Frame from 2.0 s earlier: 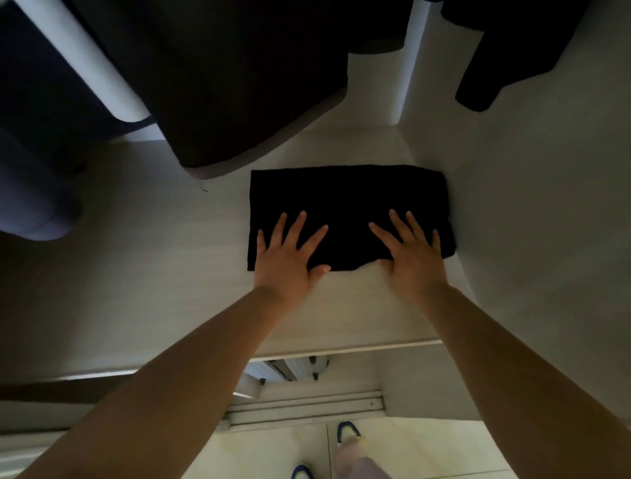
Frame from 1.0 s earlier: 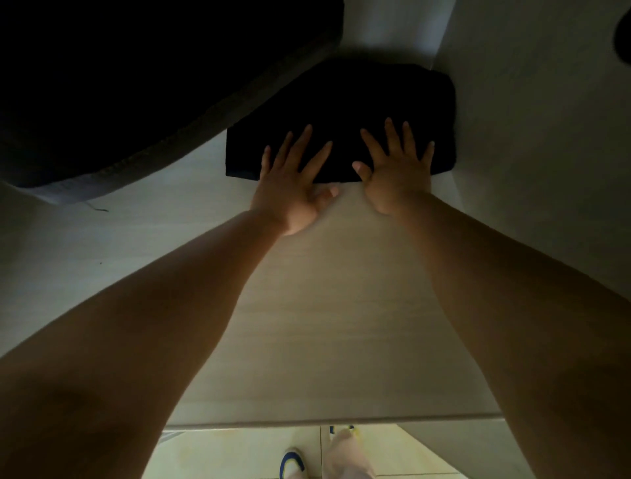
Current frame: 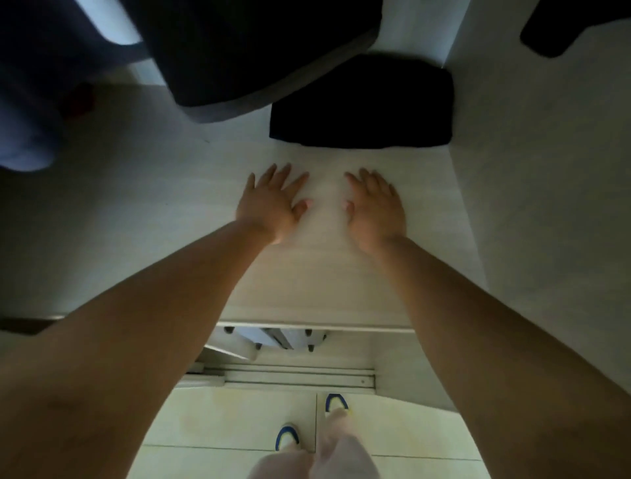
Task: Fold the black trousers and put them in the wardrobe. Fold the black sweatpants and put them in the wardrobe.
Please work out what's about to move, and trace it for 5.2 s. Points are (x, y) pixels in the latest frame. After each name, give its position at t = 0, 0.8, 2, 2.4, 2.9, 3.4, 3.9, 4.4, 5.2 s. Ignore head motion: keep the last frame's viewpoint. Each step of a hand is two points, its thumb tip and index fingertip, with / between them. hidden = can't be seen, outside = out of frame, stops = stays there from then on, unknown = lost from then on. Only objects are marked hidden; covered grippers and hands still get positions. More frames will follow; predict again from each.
left hand: (308, 198)/(304, 167) (117, 431)/(80, 377) unknown
right hand: (350, 198)/(350, 168) (123, 389)/(109, 346) outside outside outside outside outside outside outside

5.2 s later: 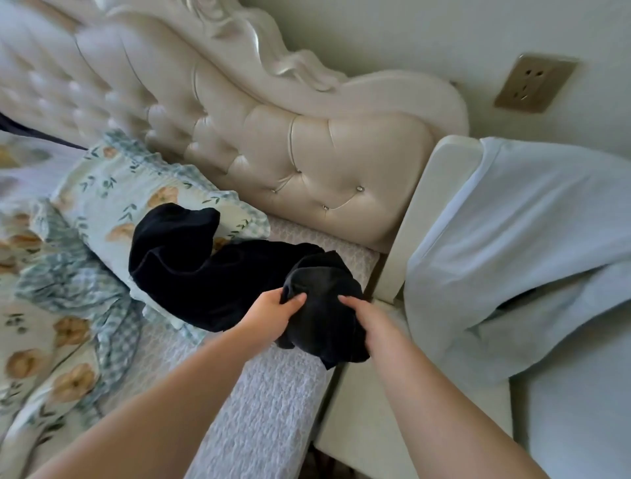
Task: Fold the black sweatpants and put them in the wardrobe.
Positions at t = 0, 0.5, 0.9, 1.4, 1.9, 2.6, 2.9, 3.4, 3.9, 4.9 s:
black sweatpants with white drawstring: (261, 281) (262, 296) (247, 304) (243, 325) (247, 342) (256, 387) (276, 364) (274, 369) (286, 378) (278, 368)
left hand: (305, 291)/(307, 297) (311, 306)/(298, 307) (280, 335)/(283, 321) (283, 369)/(269, 335) (240, 439)/(256, 434) (280, 329)/(271, 342) (271, 329)/(276, 320) (265, 354)/(281, 331) (286, 256)/(291, 283) (247, 259)/(265, 242)
right hand: (333, 293)/(334, 306) (302, 344)/(295, 326) (337, 339)/(340, 320) (297, 348)/(296, 343) (291, 357)/(305, 375) (255, 378)/(248, 367) (302, 334)/(306, 342) (290, 262)/(282, 275) (278, 305)/(270, 295) (306, 393)/(309, 371)

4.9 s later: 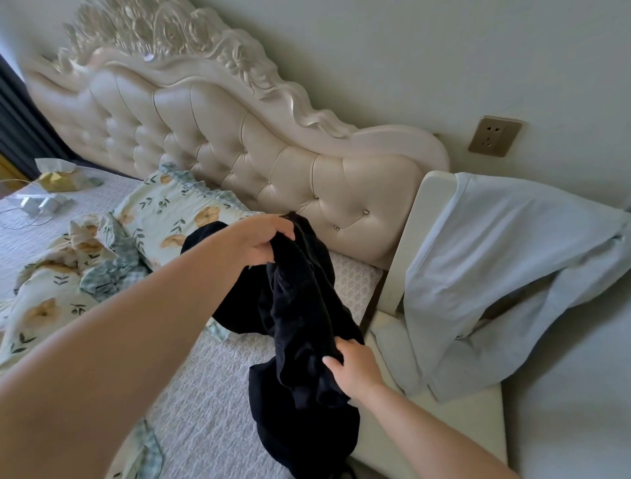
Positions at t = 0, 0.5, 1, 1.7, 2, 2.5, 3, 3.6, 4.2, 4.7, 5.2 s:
black sweatpants with white drawstring: (301, 341) (296, 343) (292, 334) (282, 167) (290, 215) (311, 212) (314, 226) (297, 229) (276, 244) (265, 247) (365, 122)
left hand: (292, 241)/(303, 232) (195, 237)/(197, 245) (185, 238)/(183, 235) outside (106, 16)/(131, 84) (159, 90)/(188, 108) (176, 89)/(197, 112) (269, 43)/(301, 69) (251, 134)/(250, 123) (211, 111)/(224, 123) outside
right hand: (324, 353)/(326, 341) (373, 327)/(375, 317) (386, 244)/(395, 240) outside (394, 33)/(399, 33) outside (440, 32)/(414, 64) (304, 58)/(293, 83) (331, 155)/(328, 131) (312, 110)/(313, 103) outside

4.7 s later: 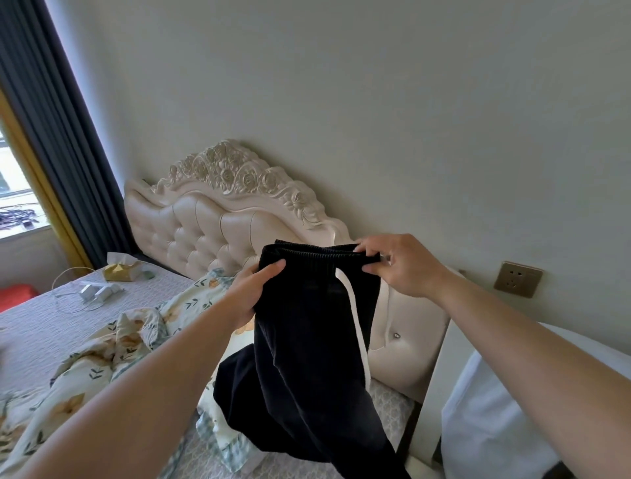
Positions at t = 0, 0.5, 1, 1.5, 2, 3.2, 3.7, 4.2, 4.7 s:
black sweatpants with white drawstring: (315, 380) (402, 296) (446, 251) (393, 312) (349, 323) (382, 335) (377, 350) (377, 362) (361, 352)
left hand: (286, 261)/(291, 266) (390, 117)/(391, 124) outside/(454, 27) (412, 113)/(413, 126) (333, 126)/(358, 145) (221, 180)/(238, 188) (255, 189)/(265, 198) (313, 195)/(321, 203) (329, 202)/(336, 208)
right hand: (364, 268)/(366, 265) (527, 69)/(536, 59) outside (491, 239)/(480, 251) (413, 321)/(385, 335) (470, 261)/(462, 265) (463, 308)/(460, 299) (426, 215)/(448, 175) (384, 238)/(401, 205)

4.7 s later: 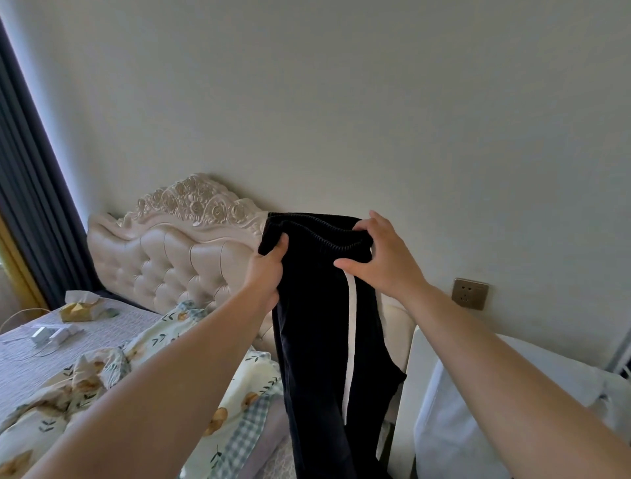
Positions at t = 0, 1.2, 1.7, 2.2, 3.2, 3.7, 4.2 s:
black sweatpants with white drawstring: (330, 375) (313, 404) (221, 437) outside outside outside outside
left hand: (287, 232)/(295, 238) (242, 268)/(239, 263) outside outside outside outside outside
right hand: (336, 263)/(350, 233) (323, 262)/(327, 260) (113, 279)/(142, 276) outside (51, 404)/(64, 364) outside outside

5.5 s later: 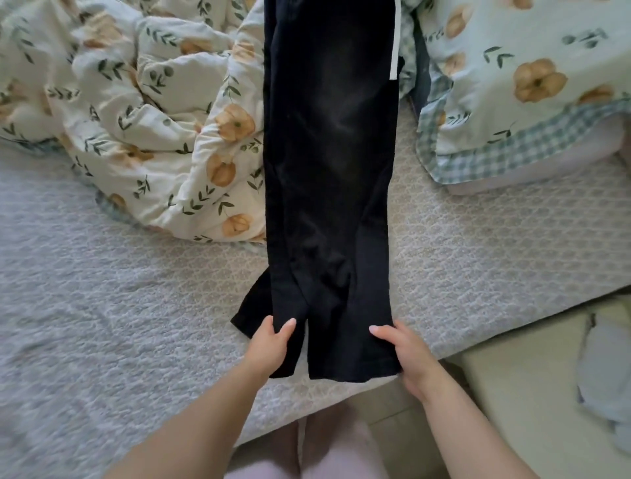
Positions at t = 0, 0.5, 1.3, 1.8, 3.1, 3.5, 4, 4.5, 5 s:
black sweatpants with white drawstring: (330, 148) (330, 147) (334, 145) (338, 105) (331, 110) (344, 86) (344, 44) (338, 159) (335, 193)
left hand: (292, 317)/(292, 320) (249, 355)/(235, 341) (285, 327)/(284, 332) (263, 215)/(264, 217) (265, 233)/(265, 242) (258, 257)/(256, 274) (183, 11)/(221, 70) (273, 352)/(272, 359) (257, 319)/(272, 332)
right hand: (367, 333)/(358, 319) (378, 364)/(361, 349) (403, 364)/(394, 371) (403, 252)/(394, 268) (407, 230)/(410, 239) (415, 263)/(417, 280) outside/(604, 69) (382, 358)/(380, 373) (399, 313)/(395, 325)

